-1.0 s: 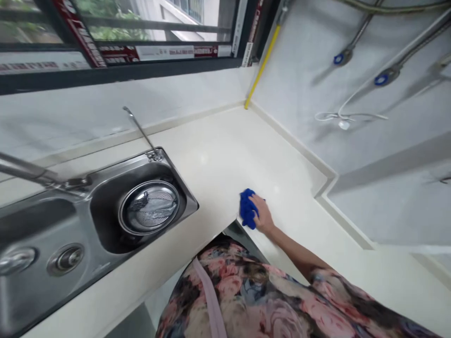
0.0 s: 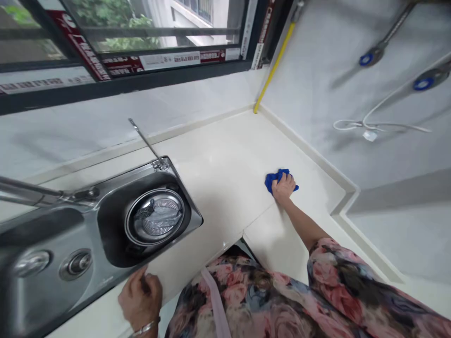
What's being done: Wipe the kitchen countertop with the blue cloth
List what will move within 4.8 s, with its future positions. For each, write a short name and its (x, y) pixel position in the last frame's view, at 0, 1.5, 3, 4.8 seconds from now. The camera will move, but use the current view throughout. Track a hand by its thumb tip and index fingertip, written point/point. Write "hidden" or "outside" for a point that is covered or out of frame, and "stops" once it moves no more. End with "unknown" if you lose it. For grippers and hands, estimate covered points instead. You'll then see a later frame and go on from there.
blue cloth: (279, 181) (234, 227) (177, 164) (263, 155)
left hand: (152, 276)/(145, 259) (155, 270)/(145, 260) (140, 290)/(121, 286) (142, 290)/(114, 287)
right hand: (276, 180)/(283, 173) (236, 231)/(222, 221) (176, 165)/(170, 158) (259, 154)/(264, 149)

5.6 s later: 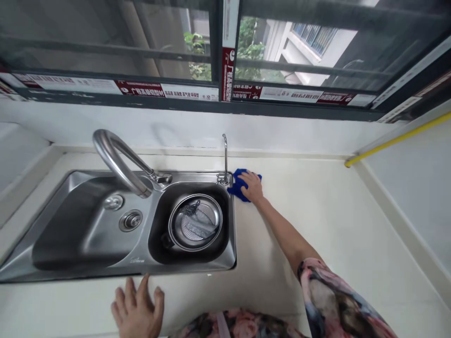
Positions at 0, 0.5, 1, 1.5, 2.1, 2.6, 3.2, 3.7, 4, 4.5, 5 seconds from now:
blue cloth: (243, 184) (262, 268) (390, 322) (391, 254) (289, 231) (367, 310) (356, 216) (272, 196) (272, 253) outside (390, 248)
left hand: (156, 289)/(145, 274) (166, 279)/(156, 264) (242, 215)/(242, 202) (241, 195)/(234, 185) (244, 195)/(237, 185) (248, 192)/(239, 182) (250, 195)/(240, 183) (249, 194)/(240, 183) stops
right hand: (242, 187)/(237, 177) (265, 274)/(256, 255) (392, 320)/(399, 309) (386, 246)/(401, 250) (289, 236)/(294, 220) (369, 311)/(373, 294) (353, 212)/(365, 209) (268, 200)/(270, 184) (269, 263)/(265, 238) (408, 333)/(425, 333) (391, 235)/(412, 251)

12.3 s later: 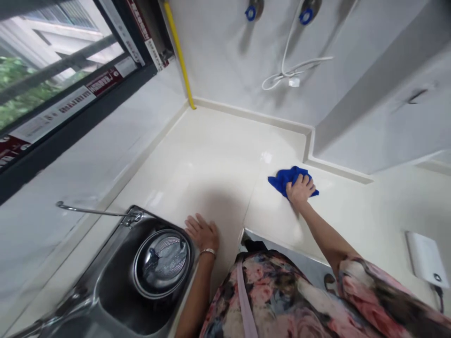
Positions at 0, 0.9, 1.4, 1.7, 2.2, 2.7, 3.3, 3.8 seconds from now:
blue cloth: (292, 182) (206, 209) (257, 201) (235, 179) (185, 210) (238, 226) (219, 264) (202, 337)
left hand: (208, 222)/(195, 215) (199, 231)/(197, 223) outside outside outside outside outside outside
right hand: (289, 183)/(299, 174) (207, 217)/(200, 203) (261, 201)/(255, 190) (233, 179)/(231, 166) (181, 217)/(176, 206) (243, 228)/(232, 230) (226, 268)/(212, 273) outside

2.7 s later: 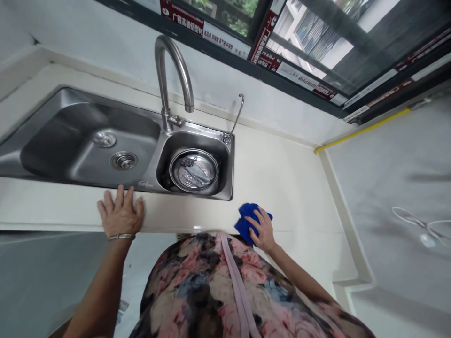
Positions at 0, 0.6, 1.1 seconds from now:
blue cloth: (251, 223) (220, 215) (167, 219)
right hand: (251, 228)/(245, 218) (218, 223)/(210, 211) (166, 238)/(153, 225)

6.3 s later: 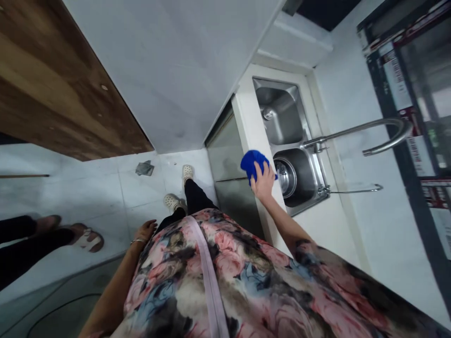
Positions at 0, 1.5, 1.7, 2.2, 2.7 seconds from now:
blue cloth: (256, 166) (242, 110) (248, 142) (272, 237) (259, 190)
right hand: (252, 176)/(255, 162) (235, 120)/(241, 106) (244, 156)/(247, 141) (269, 246)/(265, 241) (256, 197)/(252, 191)

